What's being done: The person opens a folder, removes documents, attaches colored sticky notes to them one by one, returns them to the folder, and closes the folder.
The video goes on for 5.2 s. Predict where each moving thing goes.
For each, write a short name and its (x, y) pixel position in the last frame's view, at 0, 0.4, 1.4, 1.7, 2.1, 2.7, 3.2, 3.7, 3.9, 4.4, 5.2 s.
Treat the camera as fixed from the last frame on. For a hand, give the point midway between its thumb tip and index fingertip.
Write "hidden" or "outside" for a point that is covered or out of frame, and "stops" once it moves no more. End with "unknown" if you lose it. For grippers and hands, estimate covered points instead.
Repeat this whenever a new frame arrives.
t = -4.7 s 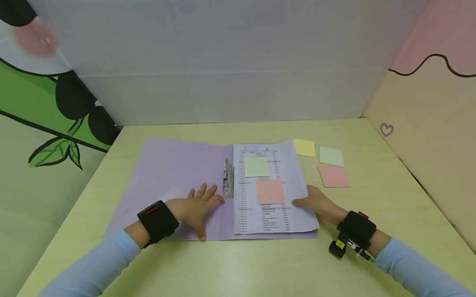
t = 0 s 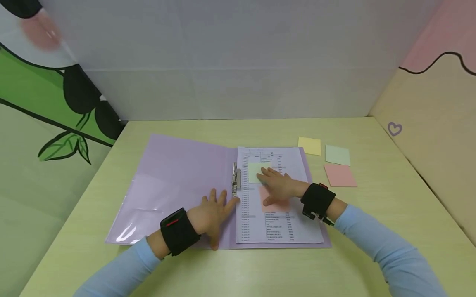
purple folder: (225, 192) (225, 192) (225, 192) (217, 200) (217, 201) (218, 205) (219, 204) (220, 205) (220, 206) (225, 198) (230, 186)
left hand: (221, 222) (222, 220) (226, 169) (224, 169) (219, 178) (219, 195) (221, 200) (221, 204) (222, 205) (227, 198) (212, 188)

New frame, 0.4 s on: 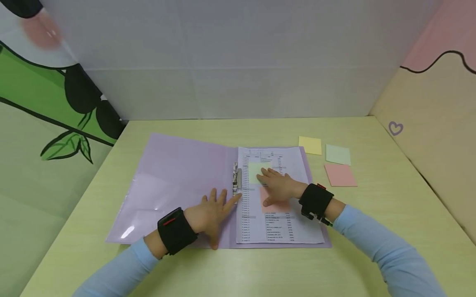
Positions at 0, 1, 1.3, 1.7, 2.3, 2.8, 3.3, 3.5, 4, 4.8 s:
purple folder: (225, 192) (225, 192) (218, 199) (218, 200) (219, 204) (219, 203) (220, 204) (221, 205) (226, 197) (231, 186)
left hand: (223, 219) (227, 169) (225, 169) (220, 177) (220, 195) (222, 199) (222, 204) (223, 204) (228, 198) (213, 187)
right hand: (253, 188) (248, 198) (248, 198) unknown

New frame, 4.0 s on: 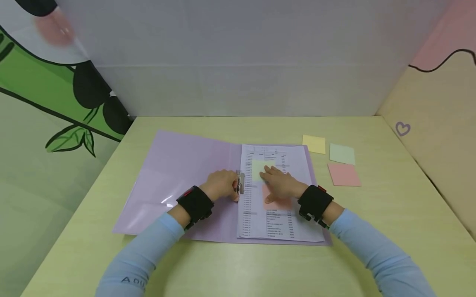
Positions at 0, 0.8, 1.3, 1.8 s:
purple folder: (227, 195) (232, 183) (232, 183) hidden
left hand: (229, 195) (215, 184) (120, 184) unknown

